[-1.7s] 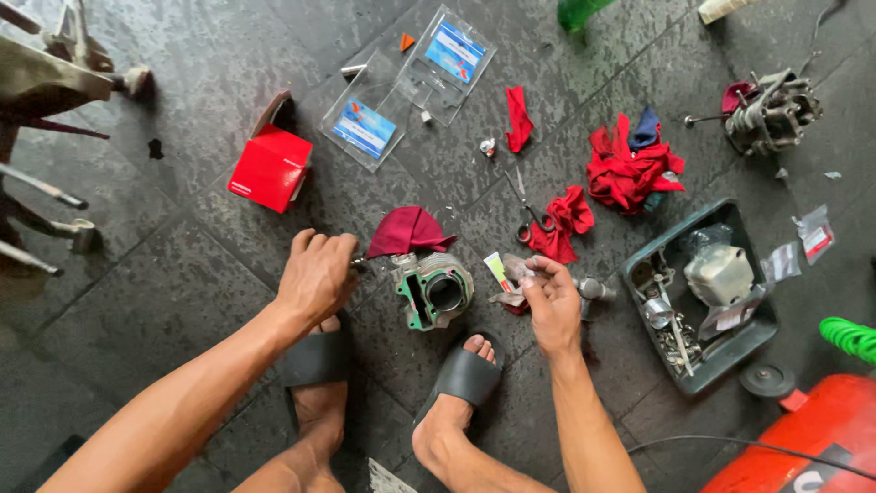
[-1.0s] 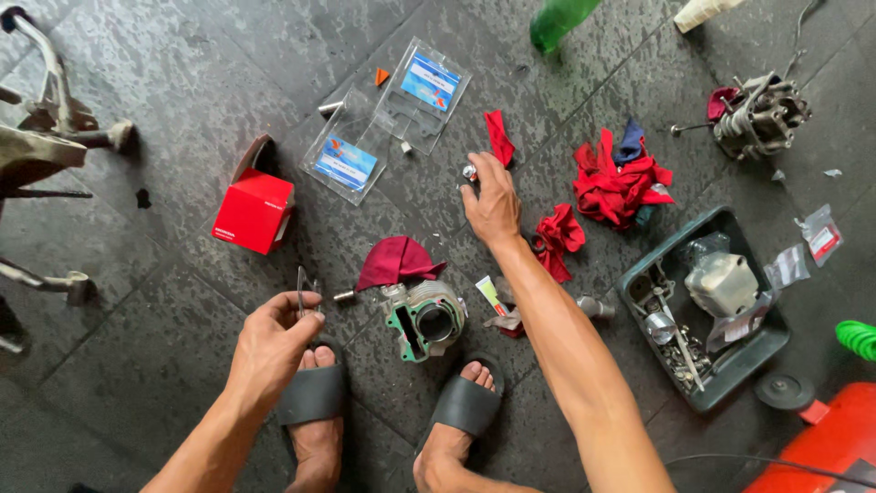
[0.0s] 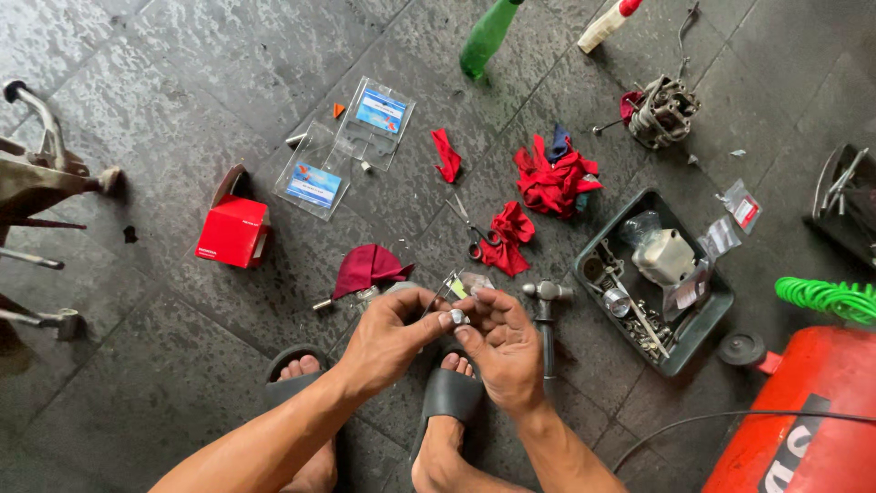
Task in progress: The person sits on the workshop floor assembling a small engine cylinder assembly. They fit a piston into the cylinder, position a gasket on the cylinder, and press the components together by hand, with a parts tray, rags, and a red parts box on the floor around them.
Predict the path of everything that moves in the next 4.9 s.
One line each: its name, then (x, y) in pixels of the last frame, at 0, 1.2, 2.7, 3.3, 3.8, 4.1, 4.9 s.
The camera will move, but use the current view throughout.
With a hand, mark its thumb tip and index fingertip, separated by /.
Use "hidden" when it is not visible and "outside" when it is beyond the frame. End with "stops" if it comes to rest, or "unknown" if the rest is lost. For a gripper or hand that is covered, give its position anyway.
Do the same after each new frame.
grey cylinder gasket: (446, 292) (446, 299) (422, 292) (435, 300) (435, 318) stops
small crumpled sealant tube: (458, 318) (464, 325) (465, 252) stops
left hand: (447, 316)/(447, 316) (453, 320)/(451, 327) (387, 278)/(411, 293) (379, 278)/(420, 298) (436, 317)/(452, 313) (444, 324)/(456, 323) (444, 324)/(455, 324)
right hand: (463, 332)/(476, 296) (468, 337)/(474, 308) (490, 289)/(508, 250) (473, 313)/(486, 267) (476, 319)/(493, 257) (472, 326)/(493, 261) (506, 331)/(462, 316)

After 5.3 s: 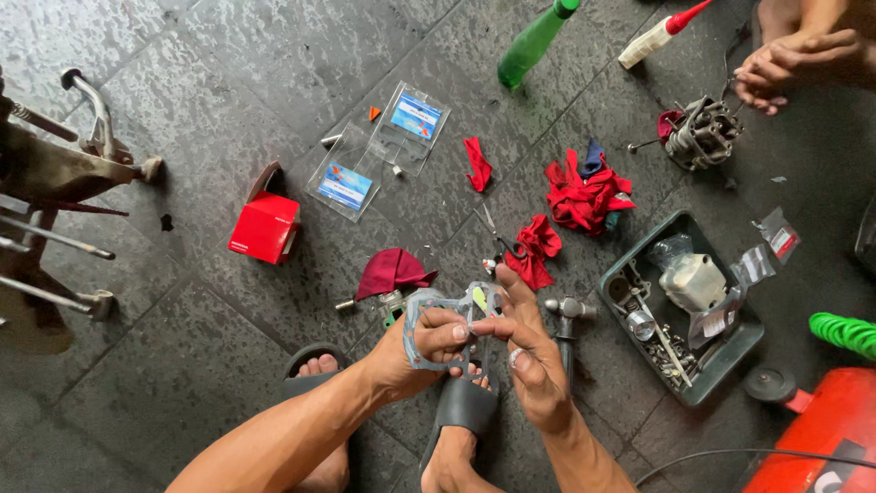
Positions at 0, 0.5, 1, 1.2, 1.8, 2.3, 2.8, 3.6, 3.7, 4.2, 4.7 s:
grey cylinder gasket: (453, 330) (450, 323) (438, 303) (436, 295) (437, 295) (430, 298) (423, 303) (415, 300) (418, 299) (442, 324) (451, 337)
left hand: (461, 326)/(469, 330) (461, 314)/(473, 319) (451, 293)/(465, 295) (448, 285)/(458, 285) (451, 282)/(456, 277) (444, 285)/(446, 279) (436, 288)/(440, 284) (431, 284)/(442, 284) (434, 286)/(446, 287) (455, 312)/(470, 318) (475, 339)/(477, 353)
right hand: (515, 357)/(475, 327) (511, 374)/(467, 353) (528, 392)/(500, 347) (501, 395)/(479, 335) (470, 401)/(465, 325) (442, 433)/(424, 359) (466, 378)/(471, 320) (470, 359)/(473, 322) (471, 356)/(474, 319) (504, 354)/(498, 284) (502, 330)/(488, 306)

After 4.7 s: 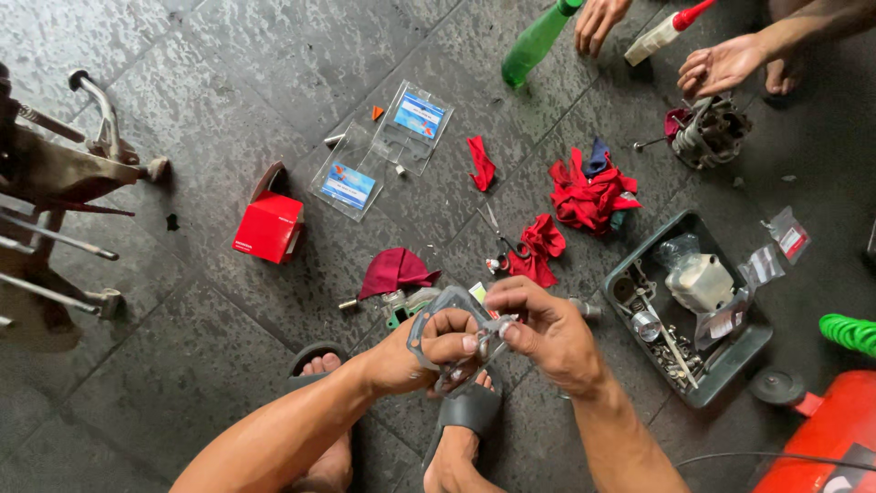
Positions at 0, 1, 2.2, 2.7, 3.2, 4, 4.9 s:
grey cylinder gasket: (453, 337) (457, 337) (467, 353) (461, 373) (464, 372) (467, 342) (463, 365)
left hand: (477, 339)/(479, 353) (468, 353)/(461, 364) (454, 314)/(466, 344) (466, 321)/(477, 365) (453, 315)/(467, 361) (450, 309)/(471, 332) (458, 309)/(468, 360)
right hand: (504, 331)/(490, 306) (495, 313)/(484, 331) (507, 339)/(505, 345) (484, 347)/(484, 349) (499, 374)/(489, 364) (500, 335)/(498, 334) (483, 323)/(488, 333)

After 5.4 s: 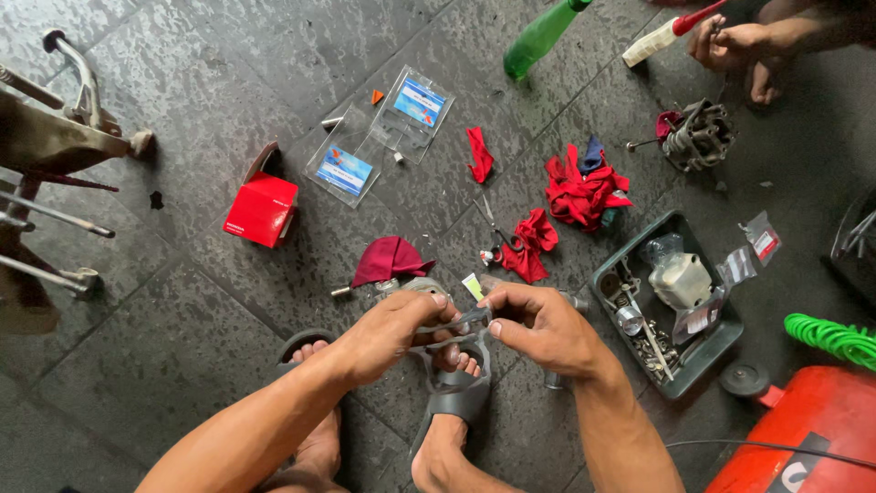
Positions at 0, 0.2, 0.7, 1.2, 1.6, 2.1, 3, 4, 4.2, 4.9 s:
grey cylinder gasket: (453, 345) (452, 348) (459, 329) (469, 346) (468, 314) (466, 318) (469, 317) (462, 296) (470, 289) (473, 281)
left hand: (440, 298)/(455, 321) (443, 299)/(458, 331) (436, 291)/(458, 322) (455, 307)/(470, 336) (446, 295)/(464, 316) (444, 292)/(453, 312) (437, 286)/(450, 310) (422, 270)/(452, 290) (428, 284)/(459, 299) (457, 314)/(468, 326)
right hand: (492, 329)/(480, 316) (479, 325)/(477, 323) (505, 320)/(493, 295) (488, 335)/(482, 323) (502, 324)/(498, 300) (472, 341)/(479, 331) (511, 298)/(494, 309) (482, 324)/(476, 321) (500, 305)/(488, 319) (504, 307)/(492, 328)

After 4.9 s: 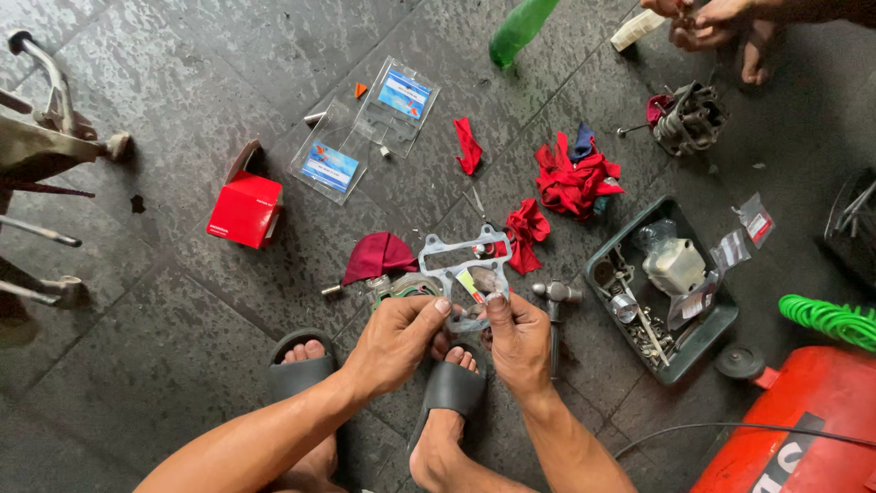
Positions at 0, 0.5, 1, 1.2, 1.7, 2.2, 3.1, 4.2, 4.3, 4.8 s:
grey cylinder gasket: (464, 275) (447, 258) (459, 267) (460, 270) (460, 274) (466, 281) (463, 313) (418, 315) stops
left hand: (448, 309)/(461, 321) (451, 310)/(458, 334) (445, 296)/(439, 318) (425, 282)/(446, 303) (403, 260)/(422, 272) (412, 270)/(425, 284) (419, 276)/(439, 294) (390, 303)/(382, 295) (390, 303)/(381, 296) (395, 293)/(394, 301)
right hand: (497, 300)/(485, 321) (480, 316)/(476, 315) (482, 313)/(473, 316) (483, 311)/(471, 318) (493, 303)/(478, 309) (508, 298)/(505, 281) (504, 301)/(494, 311) (440, 304)/(434, 299) (441, 304)/(434, 299) (445, 306)/(445, 299)

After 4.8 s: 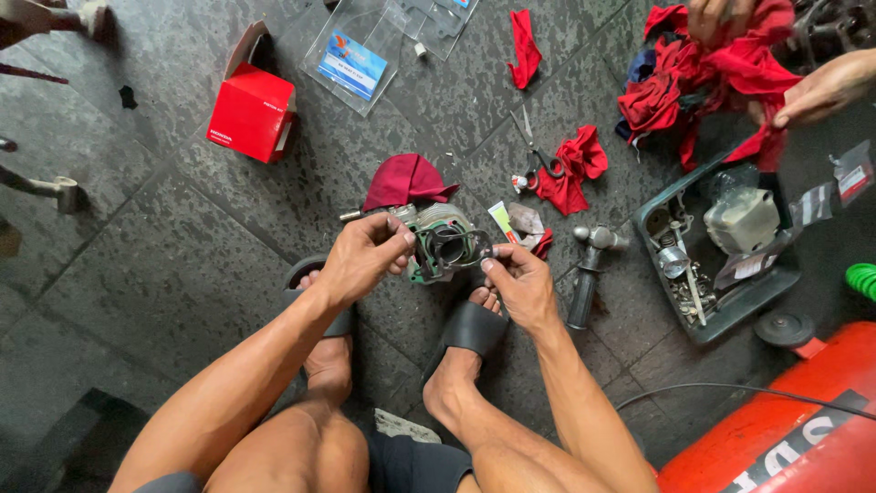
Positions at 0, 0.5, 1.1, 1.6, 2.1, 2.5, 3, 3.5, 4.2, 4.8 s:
grey cylinder gasket: (450, 249) (460, 261) (448, 261) (412, 225) (412, 185) (475, 207) (490, 228) (486, 214) (486, 227) (473, 211)
small crumpled sealant tube: (521, 182) (521, 182) (521, 182) (524, 193) (501, 179) (490, 240) (501, 266) (500, 254) (493, 260) (526, 225)
left hand: (421, 227)/(419, 235) (435, 265)/(433, 251) (432, 256)/(438, 252) (426, 215)/(428, 213) (439, 199)/(428, 185) (478, 241)/(478, 232) (483, 264)/(485, 255) (482, 252)/(482, 251) (481, 249)/(483, 262) (441, 217)/(456, 237)
right hand: (474, 246)/(475, 237) (495, 255)/(490, 238) (454, 275)/(461, 262) (505, 178)/(530, 152) (482, 155)/(494, 129) (489, 250)/(494, 216) (500, 275)/(498, 254) (495, 258)/(499, 237) (494, 274)/(497, 257) (519, 235)/(551, 219)

